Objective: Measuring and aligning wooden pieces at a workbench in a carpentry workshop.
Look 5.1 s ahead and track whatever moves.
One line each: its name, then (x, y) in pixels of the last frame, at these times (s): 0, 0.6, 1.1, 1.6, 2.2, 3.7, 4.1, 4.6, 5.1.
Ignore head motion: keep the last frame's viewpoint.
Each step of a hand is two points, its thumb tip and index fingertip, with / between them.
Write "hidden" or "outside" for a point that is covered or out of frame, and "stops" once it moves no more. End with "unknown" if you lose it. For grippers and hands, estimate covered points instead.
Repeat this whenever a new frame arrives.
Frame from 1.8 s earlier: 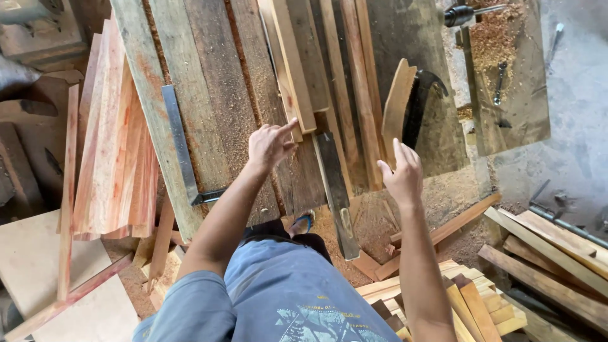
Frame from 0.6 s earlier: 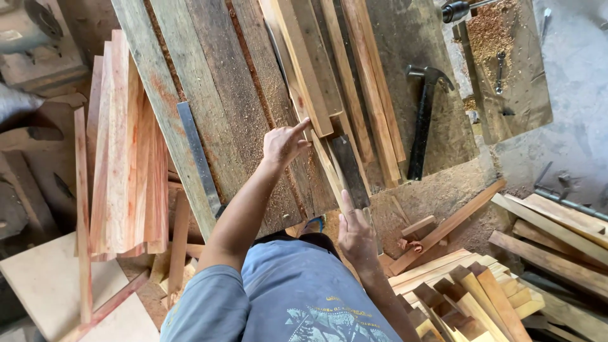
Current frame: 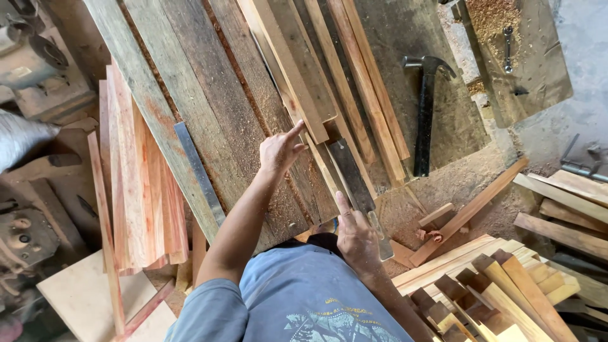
curved wooden push stick: (327, 176) (319, 168) (315, 162) (316, 155) (313, 147) (297, 110) (266, 57) outside (261, 151)
pale narrow wooden strip: (275, 76) (263, 57) (259, 48) (254, 31) (254, 27) (244, 2) outside outside outside
left hand: (305, 146)/(302, 119) (231, 17)/(226, 21) (245, 13)/(239, 17) (242, 7)/(237, 8) (243, 7)/(237, 11) (245, 4)/(238, 10) (250, 12)/(242, 17) (245, 9)/(240, 21) outside/(237, 8)
right hand: (340, 219)/(341, 192) (337, 229)/(338, 204) (328, 227)/(330, 199) (327, 217)/(327, 187) (321, 212)/(324, 180) (310, 179)/(309, 149) (289, 125)/(279, 97) (265, 72)/(258, 42) (307, 212)/(295, 191)

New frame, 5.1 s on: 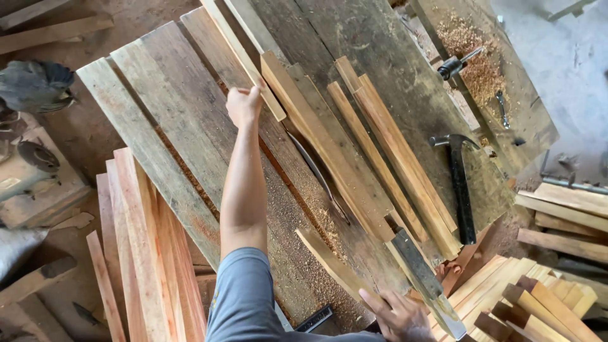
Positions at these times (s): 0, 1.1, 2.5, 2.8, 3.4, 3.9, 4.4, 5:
curved wooden push stick: (338, 270) (352, 265) (348, 294) stops
pale narrow wooden strip: (244, 59) (211, 92) (247, 175) (258, 185) (280, 244) outside outside outside
metal try square with black handle: (284, 321) (284, 321) (254, 302) (236, 322) outside (282, 268) (281, 274) (291, 326)
left hand: (258, 85)/(250, 95) (229, 167)/(212, 164) (309, 316)/(301, 301) (277, 328)/(254, 321) outside/(239, 340) (236, 266)/(232, 258) (225, 273)/(212, 259) (226, 309)/(208, 296)
right hand: (374, 306)/(363, 290) (379, 288)/(372, 269) (280, 255)/(290, 244) (292, 265)/(304, 242) (328, 319)/(321, 272) outside outside outside

